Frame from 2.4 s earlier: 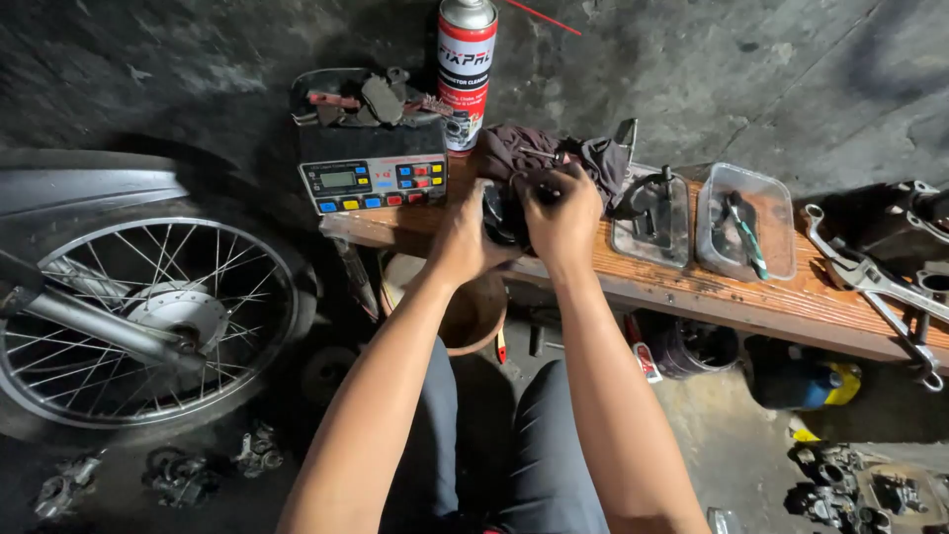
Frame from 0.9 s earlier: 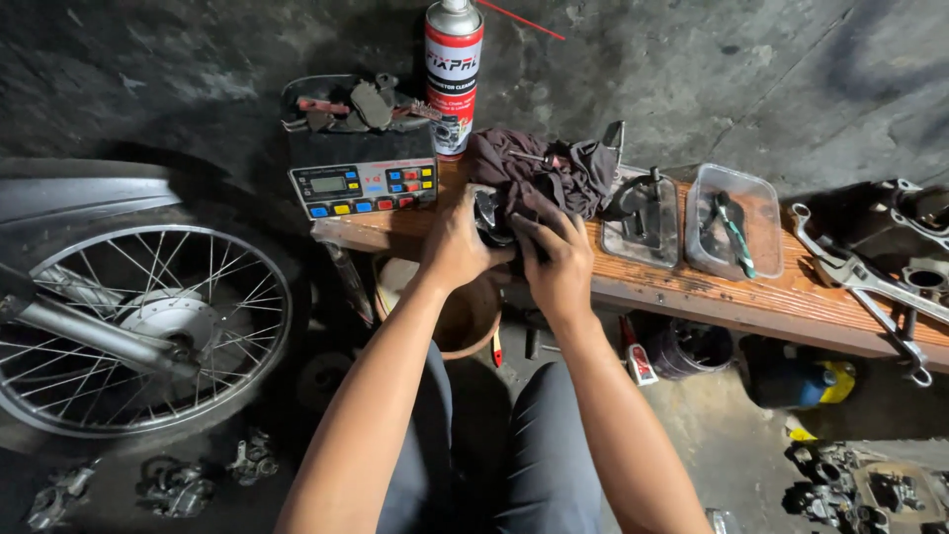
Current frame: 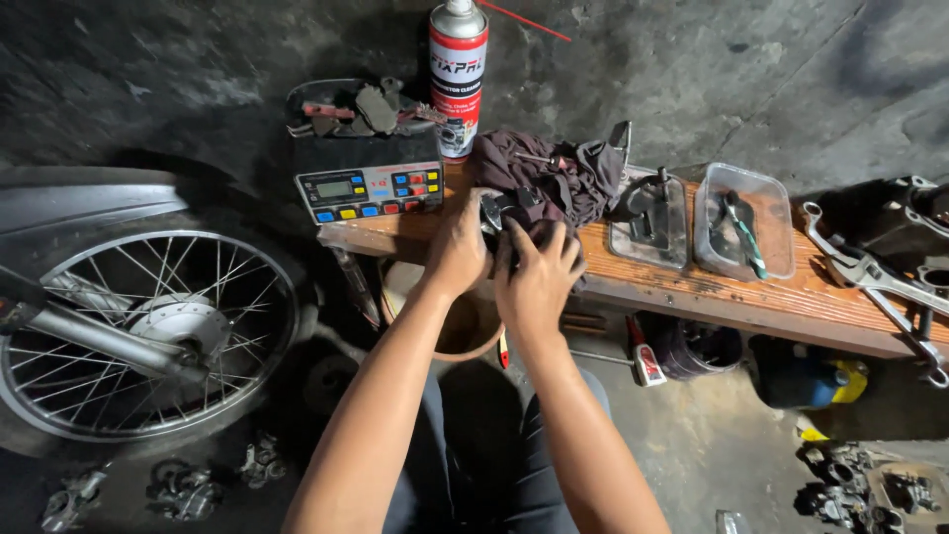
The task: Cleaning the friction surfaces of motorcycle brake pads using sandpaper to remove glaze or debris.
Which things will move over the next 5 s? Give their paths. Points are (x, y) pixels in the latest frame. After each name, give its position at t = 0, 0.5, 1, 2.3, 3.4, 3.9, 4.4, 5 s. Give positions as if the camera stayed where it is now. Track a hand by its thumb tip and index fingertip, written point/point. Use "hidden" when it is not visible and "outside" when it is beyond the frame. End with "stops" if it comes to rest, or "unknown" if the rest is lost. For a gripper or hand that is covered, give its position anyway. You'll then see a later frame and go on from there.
left hand: (482, 229)/(489, 183) (522, 255)/(501, 200) (519, 257)/(498, 204) (474, 229)/(488, 197) (517, 252)/(495, 201) (513, 249)/(494, 199) (504, 248)/(490, 199) (522, 256)/(495, 205)
right hand: (501, 242)/(504, 224) (539, 245)/(540, 233) (522, 239)/(524, 238) (502, 245)/(502, 237) (528, 225)/(531, 226) (517, 231)/(523, 227) (510, 235)/(511, 227) (517, 228)/(521, 229)

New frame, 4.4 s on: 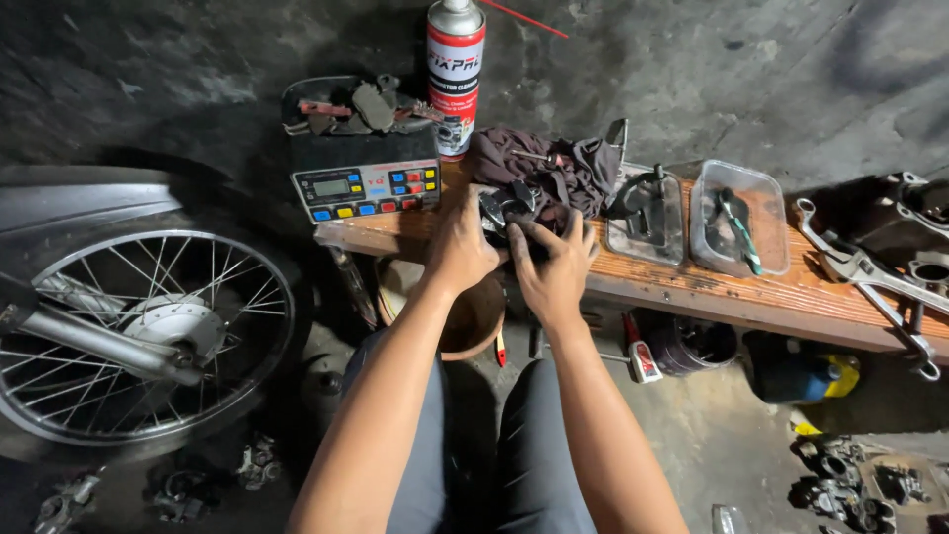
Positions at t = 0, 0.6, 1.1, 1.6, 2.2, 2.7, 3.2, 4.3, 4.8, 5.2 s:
dark purple-grey rag: (549, 174) (552, 173) (555, 178) (562, 175) (555, 182) (568, 193) stops
silver caliper mounting bracket: (641, 197) (641, 197) (641, 197) (641, 197) (641, 197) (650, 205) (646, 207) (633, 182) (574, 94) (556, 113)
left hand: (504, 245)/(489, 195) (521, 252)/(495, 201) (523, 252)/(495, 194) (514, 251)/(493, 170) (502, 247)/(489, 173) (528, 261)/(508, 182) (536, 269)/(505, 180) (566, 225)/(551, 162) (579, 90)/(596, 89) (573, 110)/(573, 111)
right hand: (510, 231)/(511, 223) (517, 224)/(521, 225) (590, 219)/(579, 233) (557, 234)/(567, 198) (554, 247)/(554, 219) (653, 226)/(662, 217) (664, 209)/(653, 239) (679, 212)/(657, 215) (620, 122)/(602, 138) (557, 218)/(569, 203)

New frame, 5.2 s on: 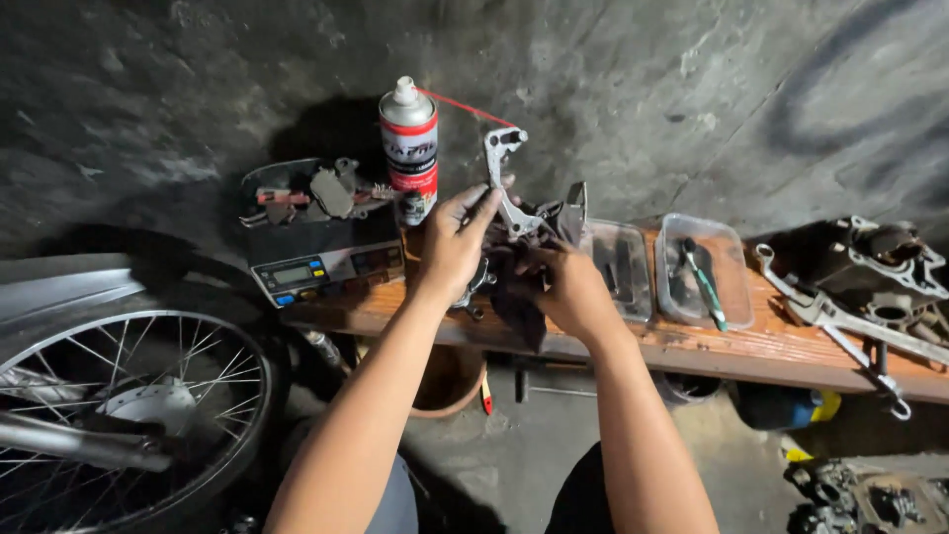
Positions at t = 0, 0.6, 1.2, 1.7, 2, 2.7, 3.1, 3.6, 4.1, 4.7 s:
dark purple-grey rag: (522, 264) (522, 264) (531, 264) (520, 243) (524, 242) (523, 248) (520, 247) (528, 256) (532, 255) (542, 244)
silver caliper mounting bracket: (503, 185) (487, 192) (481, 192) (502, 198) (500, 196) (499, 196) (512, 198) (515, 203) (508, 201) (532, 239)
left hand: (511, 192)/(514, 190) (488, 208)/(497, 198) (483, 201)/(494, 191) (509, 215)/(520, 210) (505, 213)/(517, 207) (508, 213)/(517, 206) (514, 217)/(526, 211) (515, 215)/(526, 206) (500, 202)/(521, 206) (539, 219)/(528, 268)
right hand: (513, 288)/(524, 271) (524, 254)/(540, 225) (546, 307)/(549, 298) (520, 243)/(523, 239) (537, 235)/(542, 241) (537, 238)/(547, 249) (523, 249)/(532, 249) (540, 245)/(544, 239) (561, 231)/(562, 243) (562, 225)/(573, 221)

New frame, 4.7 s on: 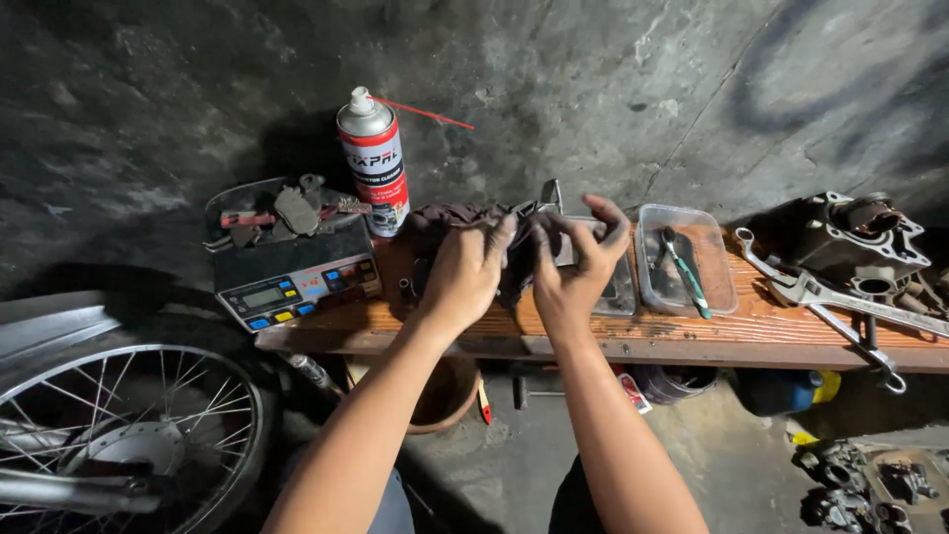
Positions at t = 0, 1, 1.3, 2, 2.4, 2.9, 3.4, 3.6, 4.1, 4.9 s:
dark purple-grey rag: (513, 242) (509, 233) (511, 226) (512, 217) (522, 240) (517, 221) (519, 244) (527, 250) (538, 252) (533, 259)
silver caliper mounting bracket: (504, 237) (512, 225) (515, 226) (518, 216) (531, 223) (542, 223) (515, 208) (518, 214) (541, 223) (531, 220)
left hand: (509, 217)/(503, 267) (511, 224)/(506, 259) (516, 230)/(507, 255) (520, 229)/(521, 240) (525, 234)/(532, 229) (536, 241)/(539, 230) (497, 215)/(507, 225) (495, 220)/(501, 257) (526, 230)/(533, 225) (511, 223)/(522, 230)
right hand: (533, 221)/(544, 217) (536, 230)/(548, 245) (554, 225)/(567, 205) (557, 219)/(566, 206) (549, 223)/(548, 207) (561, 225)/(563, 225) (526, 261)/(525, 247) (567, 234)/(575, 218) (582, 229)/(583, 228) (573, 242)/(567, 239)

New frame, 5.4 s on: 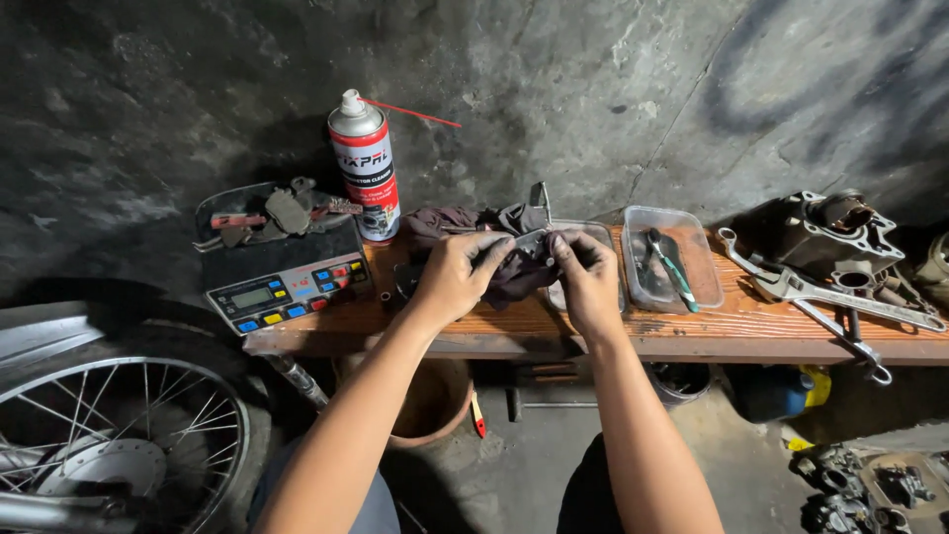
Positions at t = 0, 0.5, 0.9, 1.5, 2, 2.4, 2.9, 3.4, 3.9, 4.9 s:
dark purple-grey rag: (513, 263) (515, 266) (508, 249) (508, 242) (477, 242) (477, 243) (474, 243) (468, 244) (471, 240) (480, 243)
silver caliper mounting bracket: (525, 242) (509, 228) (507, 259) (499, 272) (506, 276) (482, 276) (488, 277) (487, 279) (480, 278) (478, 282)
left hand: (510, 243)/(518, 246) (507, 236)/(506, 236) (498, 257)/(520, 255) (509, 280)/(463, 189) (532, 286)/(536, 269) (511, 280)/(520, 275) (516, 286)/(518, 287) (516, 288)/(516, 292) (492, 261)/(502, 240) (450, 256)/(492, 253)
right hand: (555, 236)/(547, 244) (563, 239)/(556, 264) (564, 238)/(543, 253) (541, 254)/(543, 259) (539, 254)/(535, 257) (515, 262)/(520, 260) (538, 253)/(539, 260) (542, 259)/(537, 260) (520, 259)/(523, 258) (504, 272)/(505, 271)

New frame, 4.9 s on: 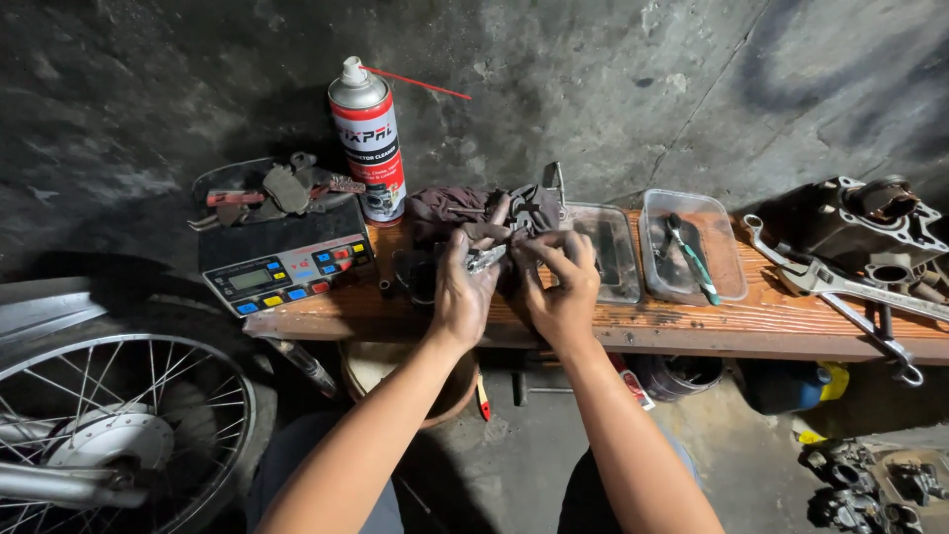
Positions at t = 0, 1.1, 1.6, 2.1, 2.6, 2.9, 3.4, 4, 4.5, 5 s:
silver caliper mounting bracket: (486, 257) (506, 281) (493, 277) (492, 258) (499, 270) (514, 271) (502, 271) (503, 250) (504, 249) (477, 237)
left hand: (457, 229)/(501, 227) (529, 275)/(528, 298) (508, 268)/(515, 293) (493, 261)/(506, 281) (519, 281)/(521, 280) (535, 293)/(526, 305) (487, 258)/(492, 205) (500, 243)/(484, 205) (510, 238)/(488, 201) (477, 218)/(454, 191)
right hand: (515, 247)/(516, 245) (531, 235)/(535, 237) (526, 254)/(517, 245) (569, 227)/(574, 221) (524, 236)/(527, 233) (549, 225)/(539, 238) (525, 235)/(535, 231) (502, 259)/(509, 254) (516, 259)/(521, 251) (493, 273)/(495, 272)

